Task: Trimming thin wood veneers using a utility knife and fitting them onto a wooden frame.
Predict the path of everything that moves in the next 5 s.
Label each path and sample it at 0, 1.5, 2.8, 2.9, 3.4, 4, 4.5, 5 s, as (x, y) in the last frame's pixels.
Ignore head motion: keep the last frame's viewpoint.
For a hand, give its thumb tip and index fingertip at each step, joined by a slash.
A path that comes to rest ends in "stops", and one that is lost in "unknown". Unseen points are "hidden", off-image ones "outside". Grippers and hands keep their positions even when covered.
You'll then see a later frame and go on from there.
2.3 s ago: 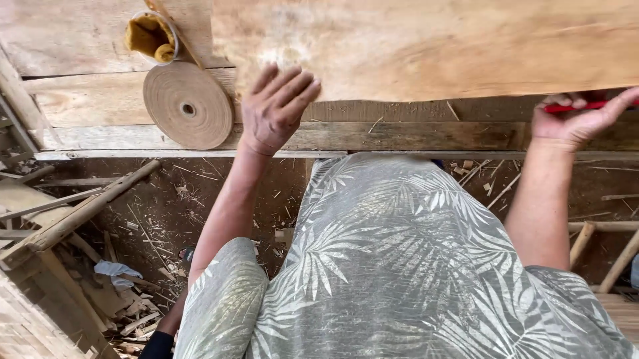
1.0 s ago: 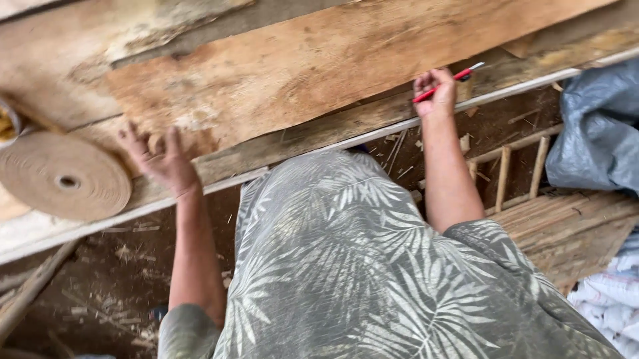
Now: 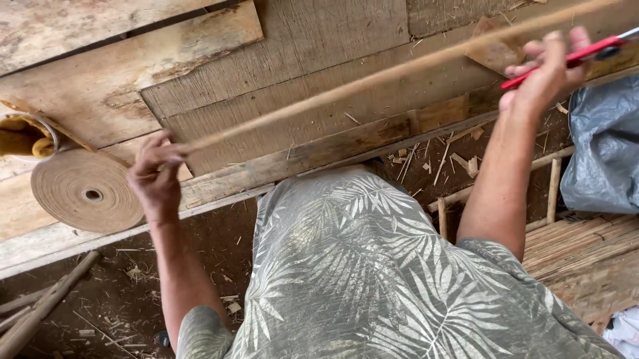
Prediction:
long wood veneer sheet: (399, 72) (425, 62) (370, 50) stops
red utility knife: (579, 56) outside (211, 97) (211, 101) (212, 102) (232, 92) (245, 89) (266, 83)
left hand: (171, 154)/(177, 148) (258, 103)/(217, 118) (239, 112)/(213, 113) (239, 111)/(212, 113) (244, 111)/(214, 116) (245, 107)/(211, 115) (243, 103)/(210, 116) (242, 101)/(209, 115)
right hand: (551, 40)/(577, 29) (463, 26)/(480, 16) (221, 100)/(213, 91) (219, 100)/(211, 91) (223, 104)/(213, 92) (242, 91)/(236, 83) (256, 90)/(248, 81) (279, 85)/(268, 74)

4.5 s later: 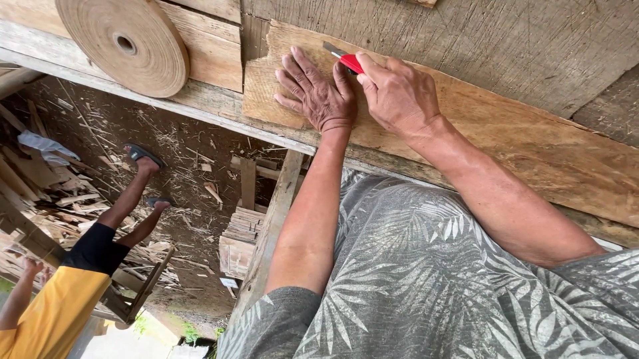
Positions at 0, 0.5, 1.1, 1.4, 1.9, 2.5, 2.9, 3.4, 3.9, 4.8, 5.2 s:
red utility knife: (351, 63) (379, 74) (433, 92) (454, 102) (485, 113) (528, 130) (558, 140) outside (519, 115) outside (516, 291)
thin narrow veneer strip: hidden hidden hidden hidden (393, 59) (393, 59) (393, 59) (393, 59) (393, 59) outside (560, 327)
right hand: (362, 76)/(362, 53) (389, 88)/(388, 64) (443, 108)/(442, 83) (464, 117)/(466, 93) (493, 131)/(495, 106) (538, 146)/(539, 123) (568, 156)/(569, 133) (633, 176)/outside (520, 115)/(533, 110) outside (515, 276)/(519, 285)

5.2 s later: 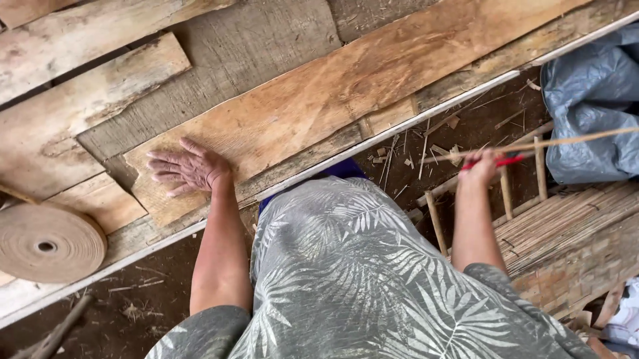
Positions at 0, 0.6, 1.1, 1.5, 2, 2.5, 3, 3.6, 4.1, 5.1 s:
red utility knife: (501, 162) (330, 87) (219, 102) (218, 101) (215, 100) (220, 101) (231, 98) (239, 96) (246, 93) (242, 55)
left hand: (179, 140)/(150, 156) (184, 133)/(151, 151) (205, 119)/(151, 146) (203, 120)/(147, 146) (208, 122)/(150, 148) (206, 121)/(148, 147) (207, 123)/(151, 149) (211, 125)/(154, 152) (212, 127)/(154, 153) (197, 120)/(148, 147)
right hand: (485, 152)/(497, 156) (339, 94)/(332, 86) (227, 104)/(220, 94) (224, 102)/(222, 93) (222, 100)/(218, 93) (228, 101)/(222, 94) (240, 99)/(232, 90) (248, 98)/(240, 87) (255, 94)/(248, 85) (247, 55)/(238, 43)

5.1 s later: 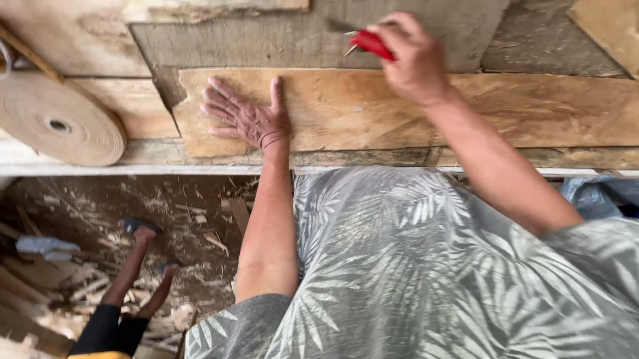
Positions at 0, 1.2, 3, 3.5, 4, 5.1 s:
long wood veneer sheet: (469, 108) (469, 108) (417, 121) (439, 115) hidden hidden
red utility knife: (369, 42) (515, 165) (524, 165) (533, 162) (493, 147) (257, 135)
left hand: (275, 79)/(208, 82) (256, 89)/(201, 91) (248, 174)/(207, 134) (251, 145)/(240, 150) unknown
right hand: (374, 44)/(375, 27) (489, 166)/(496, 165) (521, 152)/(550, 160) (570, 142)/(575, 143) (474, 141)/(477, 134) (264, 145)/(257, 119)

